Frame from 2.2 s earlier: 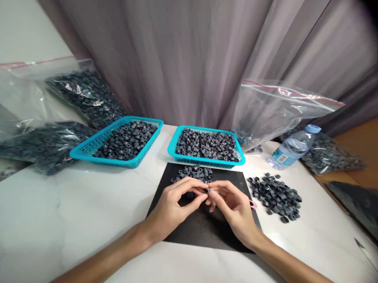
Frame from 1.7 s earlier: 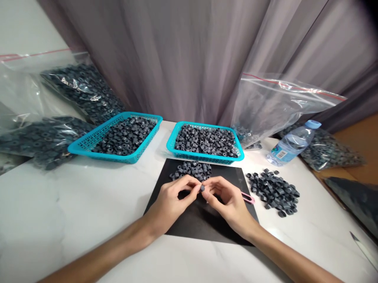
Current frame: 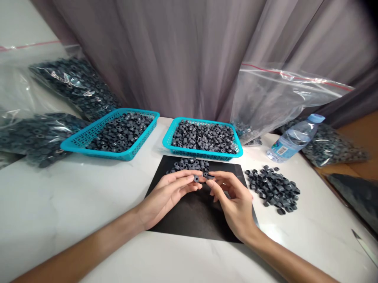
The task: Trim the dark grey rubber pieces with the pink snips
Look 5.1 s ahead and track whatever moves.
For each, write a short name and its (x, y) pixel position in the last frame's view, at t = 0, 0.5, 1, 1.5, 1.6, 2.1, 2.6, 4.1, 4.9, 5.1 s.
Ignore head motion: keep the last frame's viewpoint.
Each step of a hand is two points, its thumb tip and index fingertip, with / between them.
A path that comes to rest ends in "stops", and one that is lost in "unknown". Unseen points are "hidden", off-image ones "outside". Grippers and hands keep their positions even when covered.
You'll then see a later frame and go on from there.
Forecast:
dark grey rubber piece: (206, 175) (205, 176) (201, 183) (202, 182) (201, 182) (201, 182) (200, 182) (200, 183) (271, 99) (297, 69)
left hand: (195, 177)/(202, 174) (195, 175)/(202, 175) (197, 188)/(199, 183) (196, 188)/(201, 184) (196, 186)/(199, 181) (196, 183)/(198, 178) (199, 187)/(201, 178) (197, 182)/(201, 178) (189, 182)/(188, 165) (187, 180)/(189, 167)
right hand: (210, 183)/(209, 176) (209, 182)/(204, 177) (203, 187)/(202, 184) (203, 188)/(201, 185) (203, 188)/(200, 183) (199, 190)/(205, 190) (203, 185)/(201, 187) (202, 187)/(198, 183) (222, 159)/(218, 159) (291, 77)/(290, 76)

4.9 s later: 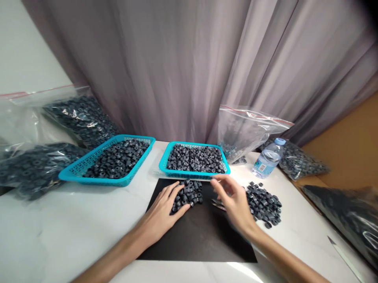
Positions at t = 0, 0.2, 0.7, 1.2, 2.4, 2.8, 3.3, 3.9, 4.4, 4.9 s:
dark grey rubber piece: (245, 133) (257, 115) hidden hidden hidden hidden hidden hidden hidden hidden
dark grey rubber piece: hidden hidden hidden hidden (199, 213) (199, 211) (200, 204) stops
left hand: (187, 204)/(186, 187) (186, 202)/(187, 189) (181, 195)/(185, 193) (181, 200)/(186, 198) (195, 226)/(195, 216) (198, 213)/(198, 211) (194, 201)/(196, 193) (198, 207)/(199, 199) stops
right hand: (215, 179)/(212, 180) (255, 120)/(255, 118) (247, 114)/(252, 122) (194, 211)/(195, 209) (202, 214)/(197, 212) (202, 214)/(197, 211) (206, 207)/(202, 204) (205, 207)/(201, 200) (204, 210)/(201, 205) (203, 211)/(201, 206)

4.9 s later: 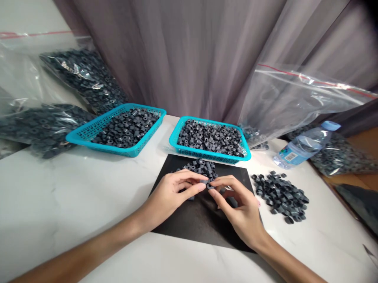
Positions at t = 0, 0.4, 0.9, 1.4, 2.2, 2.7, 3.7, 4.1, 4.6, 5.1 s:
left hand: (205, 187)/(208, 181) (205, 184)/(210, 176) (206, 188)/(211, 177) (206, 187)/(209, 178) (207, 189)/(207, 182) (202, 189)/(203, 177) (191, 199)/(192, 195) (197, 190)/(195, 190) (203, 196)/(202, 198) (202, 194)/(203, 190)
right hand: (213, 192)/(211, 187) (213, 191)/(209, 187) (213, 193)/(208, 187) (213, 193)/(208, 191) (213, 192)/(210, 188) (212, 190)/(209, 189) (293, 79)/(293, 86) (204, 194)/(201, 183) (204, 200)/(200, 200) (211, 192)/(209, 194)

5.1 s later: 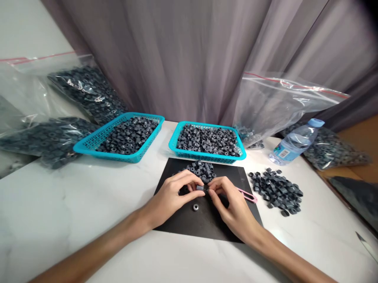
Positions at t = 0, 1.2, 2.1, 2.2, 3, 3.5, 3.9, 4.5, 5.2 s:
dark grey rubber piece: hidden (213, 189) (210, 196) (210, 197) (214, 193) (215, 187) (213, 188) (212, 194) (211, 201)
handful of dark grey rubber pieces: (200, 189) (196, 188) (205, 196) (205, 197) (206, 186) (203, 189) (203, 191) (204, 198) (186, 194)
left hand: (203, 193)/(204, 189) (206, 191)/(209, 185) (209, 201)/(217, 194) (208, 201)/(217, 194) (208, 190)/(208, 184) (204, 183)/(211, 182) (204, 185)/(211, 183) (209, 194)/(210, 194) (196, 186)/(190, 194)
right hand: (211, 191)/(210, 193) (216, 190)/(216, 194) (213, 196)/(211, 200) (213, 196)/(211, 199) (217, 189)/(214, 188) (222, 187)/(220, 184) (216, 192)/(213, 187) (214, 199)/(210, 198) (216, 204)/(213, 197)

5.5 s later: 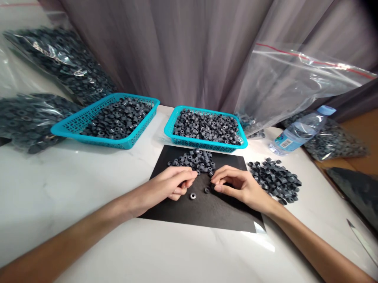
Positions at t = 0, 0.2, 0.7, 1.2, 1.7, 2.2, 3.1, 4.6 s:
handful of dark grey rubber pieces: (181, 183) (181, 182) (186, 188) (192, 195) (191, 193) (185, 184) (175, 176) (188, 193)
left hand: (198, 174)/(186, 187) (202, 195)/(190, 194) (201, 199)/(197, 197) (205, 184)/(208, 193) (203, 176)/(208, 191) (196, 171)/(193, 183) (189, 160)/(188, 175) (194, 169)/(211, 192)
right hand: (217, 187)/(213, 185) (218, 182)/(211, 187) (222, 187)/(212, 182) (213, 195)/(202, 187) (217, 187)/(213, 188) (207, 178)/(198, 174) (201, 177)/(199, 180) (208, 172)/(203, 169)

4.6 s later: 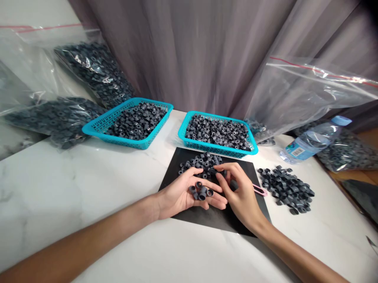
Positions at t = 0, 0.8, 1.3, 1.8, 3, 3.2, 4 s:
handful of dark grey rubber pieces: (201, 192) (202, 201) (202, 202) (202, 200) (201, 196) (201, 196) hidden
left hand: (207, 170)/(222, 192) (214, 168)/(220, 207) (215, 170)/(219, 205) (215, 171)/(218, 203) (214, 182)/(213, 197) (213, 181)/(212, 196) (219, 195)/(216, 197)
right hand: (220, 173)/(215, 170) (208, 188)/(206, 186) (207, 190)/(207, 194) (213, 184)/(209, 188) (220, 182)/(213, 184) (224, 177)/(217, 178) (225, 176)/(224, 177)

